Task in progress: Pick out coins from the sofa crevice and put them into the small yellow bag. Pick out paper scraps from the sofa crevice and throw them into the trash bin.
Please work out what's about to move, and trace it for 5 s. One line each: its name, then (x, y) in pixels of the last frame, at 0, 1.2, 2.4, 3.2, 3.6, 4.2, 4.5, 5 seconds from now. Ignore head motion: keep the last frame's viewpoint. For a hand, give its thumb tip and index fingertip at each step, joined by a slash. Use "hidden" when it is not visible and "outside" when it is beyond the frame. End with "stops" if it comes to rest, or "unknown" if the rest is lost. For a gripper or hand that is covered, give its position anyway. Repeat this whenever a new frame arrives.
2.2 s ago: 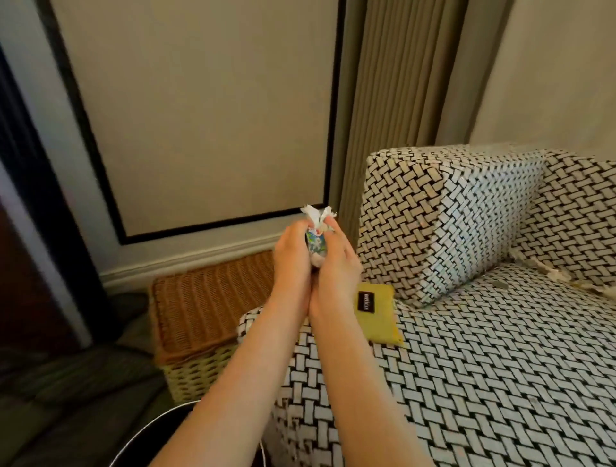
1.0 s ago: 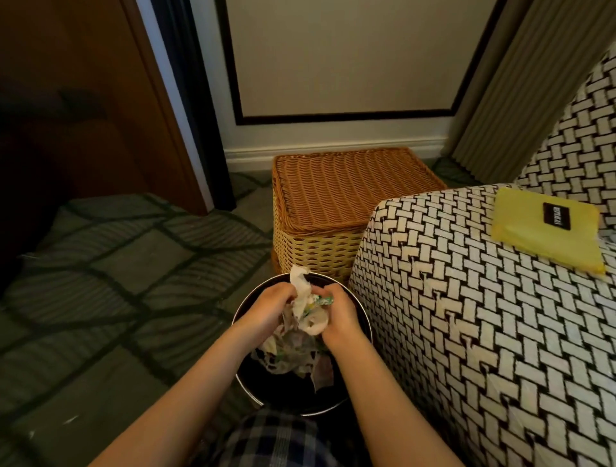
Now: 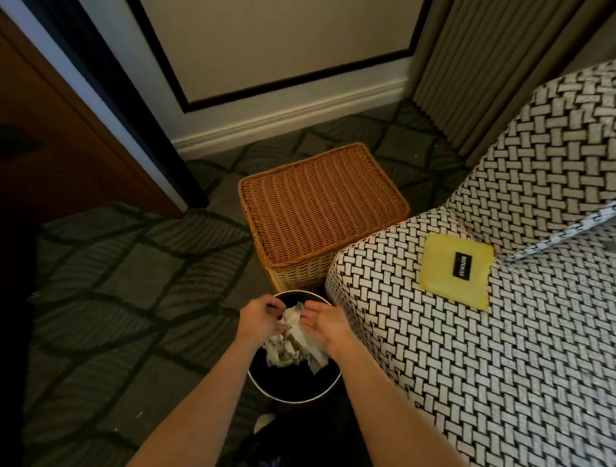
handful of coins: hidden hidden hidden outside (598, 246) hidden hidden hidden
left hand: (279, 318)/(284, 310) (604, 256)/outside (562, 265)/(595, 265) (605, 255)/(611, 240) (597, 258)/(595, 230) outside (601, 235)/outside (603, 236)/outside
right hand: (309, 319)/(303, 309) outside (584, 231)/(577, 233) outside (611, 244)/(602, 246) outside outside/(613, 218) (603, 217)/(599, 222)

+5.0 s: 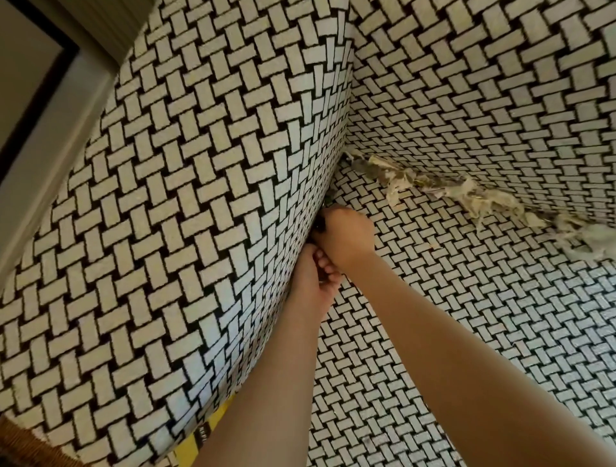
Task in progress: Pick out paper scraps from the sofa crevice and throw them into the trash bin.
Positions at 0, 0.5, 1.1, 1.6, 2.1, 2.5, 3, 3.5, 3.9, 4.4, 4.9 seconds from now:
handful of coins: hidden (321, 271) (322, 275) (324, 276) (324, 276) (324, 275) (329, 257) stops
left hand: (324, 248)/(319, 256) (321, 240)/(335, 238) (321, 248)/(320, 257) (322, 244)/(323, 260) (324, 253)/(324, 263) (322, 249)/(324, 260) (325, 228)/(345, 225) (330, 226)/(346, 226) (325, 227)/(340, 230) (332, 226)/(347, 233) (337, 226)/(342, 235)
right hand: (315, 220)/(321, 217) (319, 256)/(312, 235) (311, 221)/(325, 199) (309, 222)/(334, 181) (307, 218)/(332, 173) (336, 206)/(338, 181) (333, 256)/(330, 253) (328, 247)/(328, 232) (325, 213)/(328, 182) (335, 195)/(333, 192) (331, 185)/(336, 176)

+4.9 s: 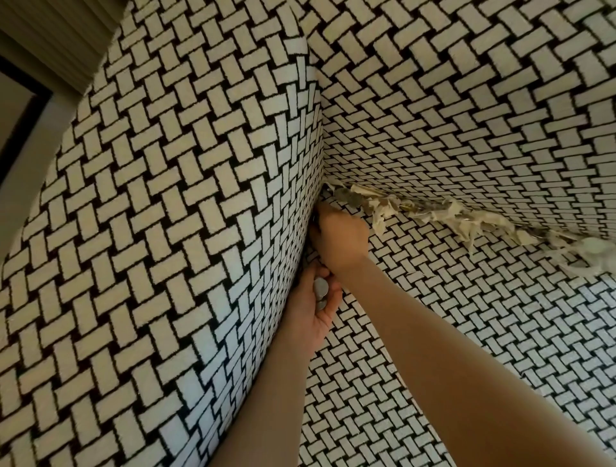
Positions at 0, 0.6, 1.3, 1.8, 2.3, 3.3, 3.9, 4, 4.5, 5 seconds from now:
handful of coins: (321, 292) (317, 294) hidden hidden (317, 280) (314, 359) outside outside outside outside
left hand: (324, 261)/(329, 272) (314, 260)/(323, 272) (310, 269)/(322, 279) (314, 265)/(312, 280) (311, 258)/(330, 256) (315, 333)/(325, 328) outside outside outside outside
right hand: (314, 218)/(319, 207) (311, 244)/(311, 224) (311, 218)/(314, 212) (315, 248)/(316, 241) (310, 288)/(305, 272) (324, 321)/(303, 319) (252, 451)/(242, 446) (244, 458)/(244, 433) outside outside

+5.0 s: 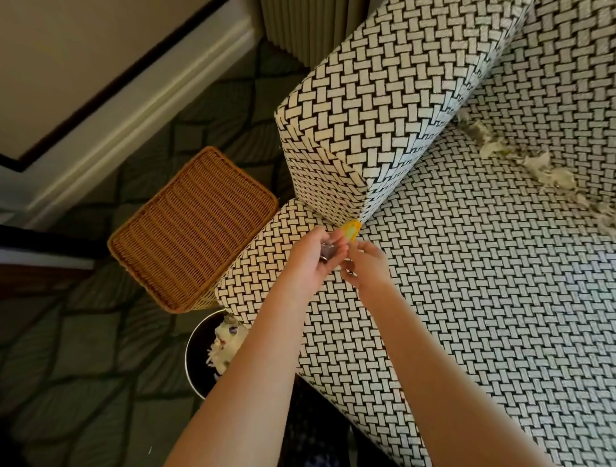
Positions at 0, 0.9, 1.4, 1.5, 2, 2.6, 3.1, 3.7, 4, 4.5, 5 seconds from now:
small yellow bag: (348, 234) (343, 253) (349, 250) (349, 246) (353, 238) (351, 224) hidden hidden hidden hidden hidden
few coins: hidden hidden hidden hidden hidden hidden (479, 126) (479, 126) (480, 127) (476, 136) (469, 139)
left hand: (331, 238)/(344, 233) (345, 238)/(347, 247) (318, 242)/(342, 235) (317, 246)/(336, 245) (315, 266)/(334, 256) (452, 190)/(466, 169) (474, 130)/(478, 117) (466, 127)/(466, 124) (462, 130)/(467, 124) (462, 134)/(477, 123) (457, 134)/(476, 136)
right hand: (345, 248)/(345, 248) (347, 254)/(354, 246) (364, 233)/(357, 228) (362, 230)/(355, 225) (351, 236)/(354, 235) (460, 186)/(449, 186) (496, 147)/(486, 141) (478, 137)/(483, 136) (481, 133)/(477, 129) (471, 142)/(470, 143) (477, 133)/(469, 129)

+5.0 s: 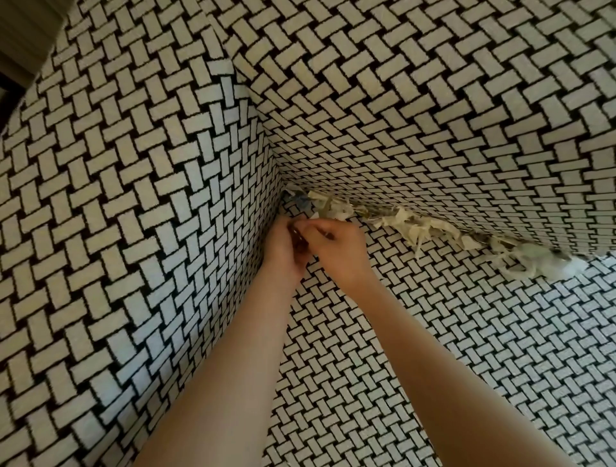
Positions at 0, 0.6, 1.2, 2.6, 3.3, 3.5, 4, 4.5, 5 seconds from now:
bunch of white paper scraps: (332, 206) (332, 206) (332, 206) (329, 195) (339, 195) (345, 197) (359, 223) (373, 223) (377, 221)
left hand: (291, 218)/(311, 217) (311, 212)/(319, 201) (302, 218)/(309, 223) (283, 239)/(278, 252) (283, 240)/(280, 254) (282, 239)/(279, 252) (279, 243)/(279, 256) (285, 254)/(288, 265) (315, 236)/(315, 248)
right hand: (302, 224)/(292, 220) (351, 203)/(353, 206) (332, 209)/(335, 216) (310, 193)/(334, 197) (338, 193)/(336, 205) (340, 197)/(335, 205) (352, 215)/(353, 206) (380, 226)/(383, 214) (376, 218)/(380, 228)

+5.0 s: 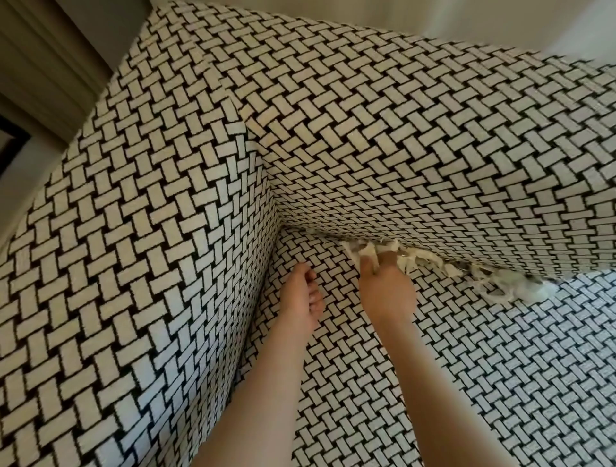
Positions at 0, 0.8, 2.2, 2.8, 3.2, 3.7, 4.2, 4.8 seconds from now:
small yellow bag: hidden hidden hidden outside outside outside (177, 447) (206, 383)
bunch of white paper scraps: (369, 252) (341, 260) (355, 286) (340, 362) outside outside outside outside
left hand: (312, 267)/(313, 278) (292, 275)/(291, 283) (301, 278)/(301, 287) (326, 333)/(333, 364) outside outside outside outside
right hand: (368, 250)/(372, 258) (332, 266)/(332, 275) (363, 284)/(353, 289) (336, 324)/(321, 347) (281, 444)/(278, 428) outside outside outside

